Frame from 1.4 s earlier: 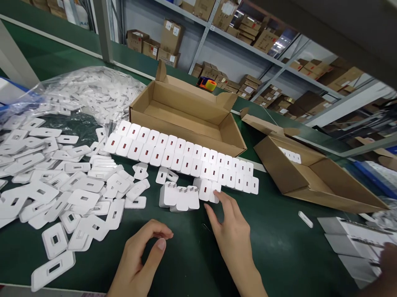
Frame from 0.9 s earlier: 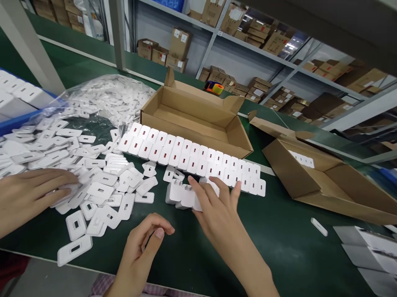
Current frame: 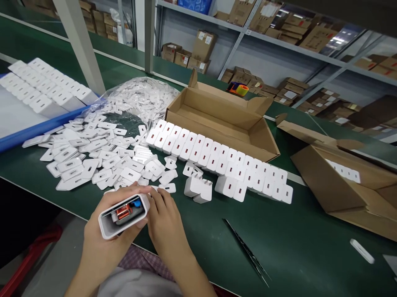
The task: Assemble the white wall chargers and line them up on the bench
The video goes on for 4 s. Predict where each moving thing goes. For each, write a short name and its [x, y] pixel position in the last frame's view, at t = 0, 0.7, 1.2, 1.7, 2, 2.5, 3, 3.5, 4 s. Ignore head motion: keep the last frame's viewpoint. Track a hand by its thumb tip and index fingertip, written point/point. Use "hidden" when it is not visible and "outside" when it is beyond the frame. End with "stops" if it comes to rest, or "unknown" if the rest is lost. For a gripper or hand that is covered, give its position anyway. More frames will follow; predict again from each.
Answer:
white wall charger: [124, 216] [197, 269] [215, 294] outside outside outside outside outside [223, 267]
white slotted charger cover: hidden [213, 255] [233, 285] outside [223, 293] [223, 292] outside outside [237, 258]
left hand: [146, 205]/[139, 194] [218, 287]/[203, 273] outside/[226, 294] outside/[222, 294] outside/[220, 281] outside/[221, 286] [215, 270]/[217, 288] outside outside/[226, 250]
right hand: [148, 208]/[140, 193] [219, 262]/[218, 261] [246, 296]/outside outside outside outside outside outside [240, 265]/[235, 270]

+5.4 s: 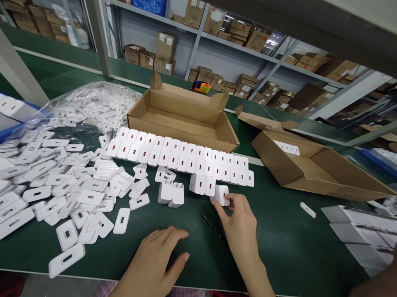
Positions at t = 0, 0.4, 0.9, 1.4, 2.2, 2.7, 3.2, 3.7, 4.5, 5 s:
white wall charger: [177, 196] [177, 196] [177, 196] [177, 196] [177, 197] [105, 292] [43, 287] outside outside outside
white slotted charger cover: [122, 221] [122, 221] [122, 221] [122, 221] [122, 221] [122, 221] [143, 267] [195, 237] [199, 280] [194, 282]
left hand: [183, 250]/[191, 239] [184, 249]/[191, 240] [184, 248]/[191, 243] [184, 250]/[191, 243] [177, 242]/[185, 246] [133, 291]/[127, 257] [81, 262]/[68, 248] outside/[153, 286] outside outside
right hand: [216, 199]/[222, 200] [212, 198]/[218, 195] [212, 198]/[218, 192] [212, 201]/[218, 194] [177, 204]/[174, 180] [142, 256]/[124, 249] [142, 281]/[132, 270] [196, 241]/[195, 222] [213, 284]/[206, 291] [205, 285]/[198, 294]

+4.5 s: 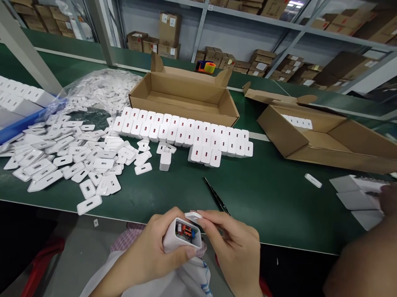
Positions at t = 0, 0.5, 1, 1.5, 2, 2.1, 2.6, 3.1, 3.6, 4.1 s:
white wall charger: [182, 236] [184, 231] [182, 233] [181, 229] [179, 230] [180, 230] [183, 217] [187, 216] [182, 207] [186, 204]
white slotted charger cover: [194, 216] [189, 217] [187, 219] [188, 222] [181, 214] [183, 213] [185, 215] [187, 221] [183, 210] [187, 205]
left hand: [198, 245]/[186, 238] [202, 241]/[188, 235] [198, 240]/[186, 236] [197, 232]/[184, 213] [185, 217]/[177, 211] [184, 213]/[181, 207] [187, 205]/[191, 211] [186, 211]/[194, 208] [181, 197]/[183, 202] [184, 194]/[190, 197]
right hand: [202, 214]/[196, 219] [197, 217]/[189, 219] [195, 222]/[187, 221] [192, 232]/[185, 218] [178, 236]/[182, 211] [183, 233]/[182, 215] [188, 247]/[192, 204] [189, 220]/[186, 208] [187, 207]/[188, 195] [192, 201]/[191, 196]

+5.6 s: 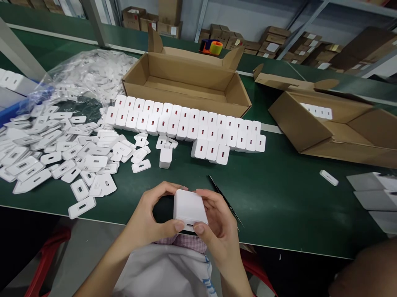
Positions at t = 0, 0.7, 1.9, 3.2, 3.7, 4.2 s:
white wall charger: [189, 210] [183, 211] [179, 211] [189, 244] [185, 253] [188, 262]
white slotted charger cover: [190, 226] [184, 212] [180, 207] [210, 221] [206, 229] [211, 240]
left hand: [190, 222]/[185, 198] [191, 220]/[195, 196] [189, 226]/[183, 203] [194, 256]/[204, 237] [192, 262]/[202, 245] [194, 268]/[204, 254]
right hand: [193, 218]/[196, 193] [187, 201]/[184, 200] [186, 216]/[181, 196] [193, 254]/[191, 228] [199, 253]/[191, 228] [208, 261]/[193, 239]

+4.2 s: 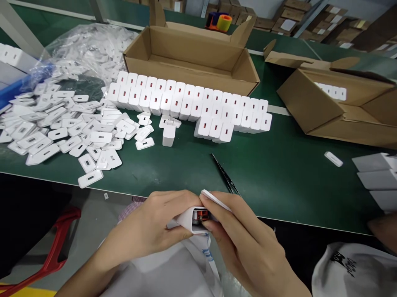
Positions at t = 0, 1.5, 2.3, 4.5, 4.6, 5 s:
white wall charger: [193, 220] [196, 221] [191, 222] [242, 158] [245, 153] [247, 140]
white slotted charger cover: [216, 200] [209, 220] [195, 223] [248, 158] [249, 152] [249, 139]
left hand: [198, 228]/[208, 215] [207, 235]/[207, 221] [198, 207]/[206, 217] unknown
right hand: [212, 218]/[198, 199] [209, 231]/[201, 217] [205, 237]/[194, 212] [246, 165]/[242, 158] [248, 159]/[243, 153] [251, 144]/[242, 145]

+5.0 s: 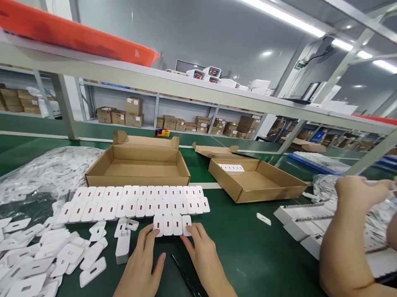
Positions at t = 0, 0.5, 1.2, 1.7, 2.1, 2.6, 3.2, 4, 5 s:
white wall charger: [123, 247] [123, 247] [123, 247] [123, 247] [110, 239] outside outside outside outside
left hand: [159, 244]/[161, 232] [161, 243]/[154, 227] [163, 242]/[156, 226] [162, 244]/[155, 226] [120, 249]/[139, 226] outside/[31, 257] outside/[83, 279] outside outside
right hand: [187, 231]/[184, 232] [186, 232]/[183, 227] [185, 229]/[184, 226] [183, 230]/[183, 225] [195, 241]/[191, 239] outside/[79, 270] outside outside outside

